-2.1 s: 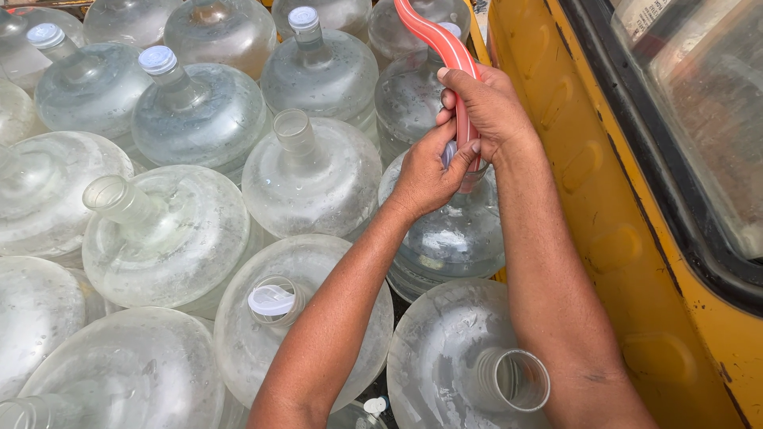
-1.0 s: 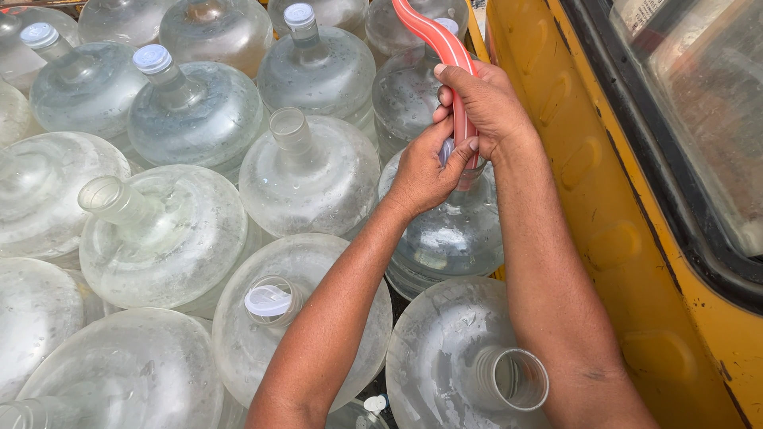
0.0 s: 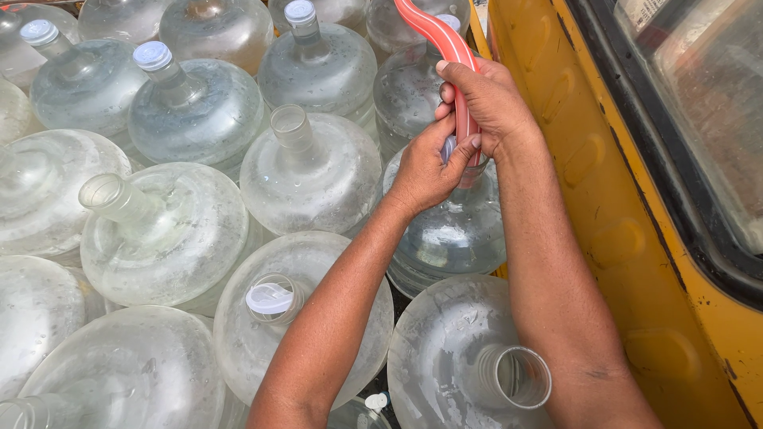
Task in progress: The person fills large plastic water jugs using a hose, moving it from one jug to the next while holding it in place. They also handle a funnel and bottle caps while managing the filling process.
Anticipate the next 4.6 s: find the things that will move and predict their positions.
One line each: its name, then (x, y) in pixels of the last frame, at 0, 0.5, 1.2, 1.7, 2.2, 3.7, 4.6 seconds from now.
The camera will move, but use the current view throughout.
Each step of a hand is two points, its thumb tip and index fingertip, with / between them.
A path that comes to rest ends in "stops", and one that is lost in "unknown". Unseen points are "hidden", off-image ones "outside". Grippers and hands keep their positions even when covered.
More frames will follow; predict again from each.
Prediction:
red hose with white stripes: (449, 43) (449, 44) (452, 44) (458, 41) (452, 26) (573, 230) (452, 144)
left hand: (477, 140)/(473, 114) (478, 140)/(475, 113) (480, 138)/(477, 116) (480, 137)/(476, 114) (478, 132)/(478, 108) outside (495, 169)/(458, 136)
right hand: (442, 64)/(440, 68) (442, 64)/(440, 70) (445, 68)/(439, 63) (445, 64)/(442, 61) (445, 56)/(441, 58) (563, 331)/(551, 298) (480, 354)/(517, 337)

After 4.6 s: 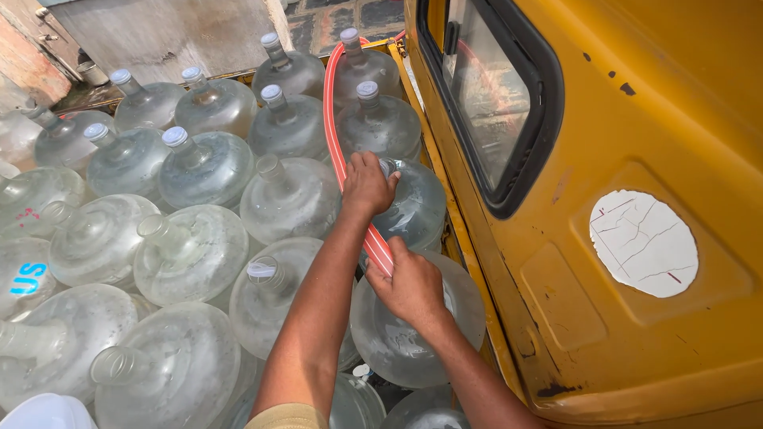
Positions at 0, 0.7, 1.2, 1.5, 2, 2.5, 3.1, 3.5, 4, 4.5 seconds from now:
red hose with white stripes: (339, 161) (349, 160) (346, 157) (345, 157) (348, 160) (346, 154) (338, 157) (381, 152) (355, 186) (365, 175)
pale blue bottle cap: hidden (402, 159) (392, 161) (386, 162) (394, 161) (403, 158) (374, 170) stops
left hand: (396, 176)/(372, 160) (408, 167)/(387, 153) (400, 176)/(398, 160) (394, 170)/(384, 146) (413, 177)/(389, 152) (402, 174)/(395, 153) (357, 158)/(318, 156) (415, 191)/(406, 177) (384, 224)/(381, 202) (402, 233)/(389, 198)
right hand: (370, 265)/(392, 257) (370, 263)/(392, 260) (369, 265)/(390, 262) (371, 263)/(392, 261) (372, 262)/(394, 262) (372, 262)/(394, 263) (373, 258)/(390, 256) (410, 231)/(385, 252) (414, 209)/(385, 234) (426, 220)/(396, 247)

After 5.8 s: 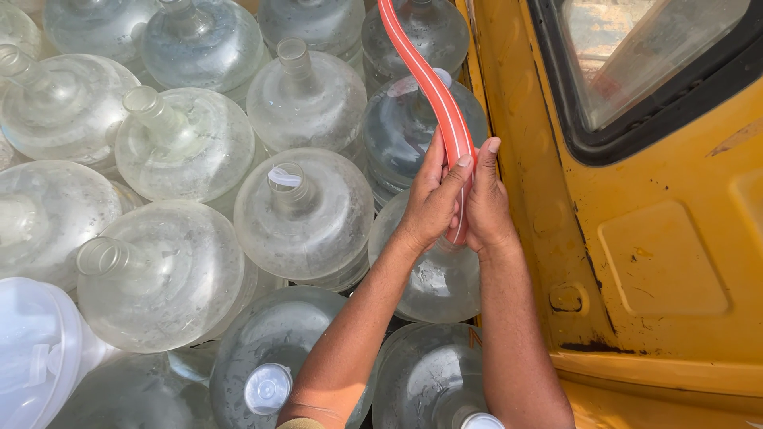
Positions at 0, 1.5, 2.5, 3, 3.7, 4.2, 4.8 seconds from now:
red hose with white stripes: (442, 101) (437, 97) (427, 87) (427, 87) (426, 87) (437, 85) (450, 95)
left hand: (466, 159)/(444, 119) (467, 159)/(443, 116) (461, 158)/(439, 115) (460, 158)/(439, 115) (460, 159)/(437, 116) (427, 212)/(388, 143) (279, 191)/(280, 171)

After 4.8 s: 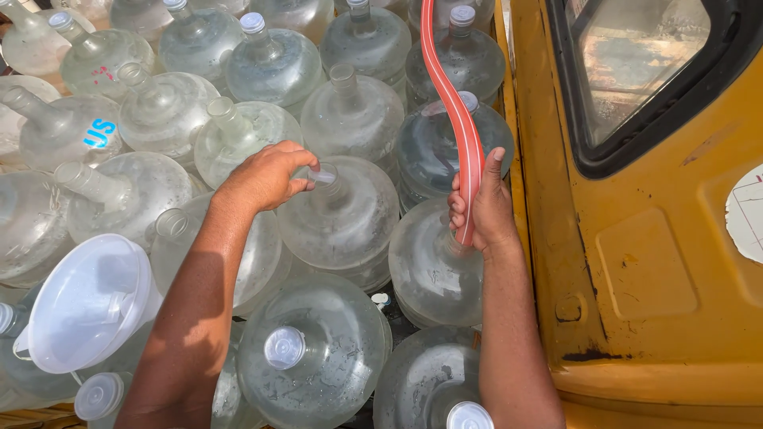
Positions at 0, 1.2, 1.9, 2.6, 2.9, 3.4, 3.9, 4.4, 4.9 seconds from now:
pale blue bottle cap: (321, 175) (435, 184) (434, 181) (444, 185) (442, 185) (436, 178) (441, 181) stops
left hand: (312, 188)/(314, 173) (467, 174)/(468, 165) (473, 174)/(470, 154) (474, 186)/(468, 153) (474, 183)/(468, 150) (468, 169)/(465, 143) (475, 173)/(465, 126) (472, 171)/(470, 140) (471, 174)/(467, 134)
right hand: (507, 150)/(460, 185) (495, 148)/(454, 177) (493, 159)/(453, 171) (541, 157)/(519, 195) (487, 159)/(502, 181) (529, 155)/(476, 169) (507, 147)/(452, 172) (498, 155)/(456, 182) (498, 157)/(453, 178)

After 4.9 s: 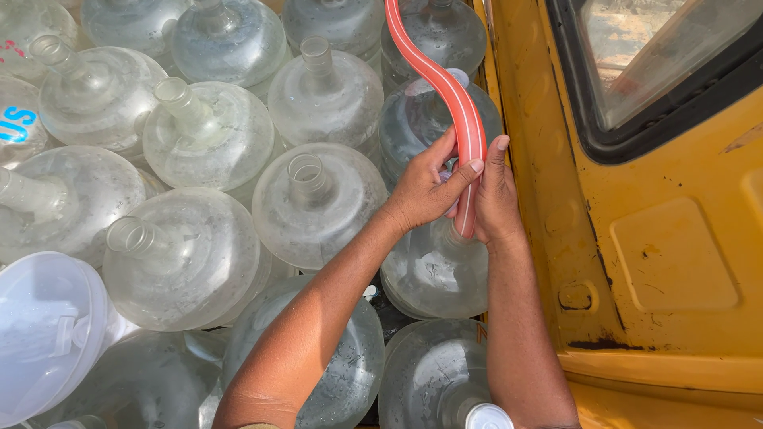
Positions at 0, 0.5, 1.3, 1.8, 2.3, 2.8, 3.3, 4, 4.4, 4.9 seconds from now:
pale blue bottle cap: (446, 174) (448, 173) (452, 211) stops

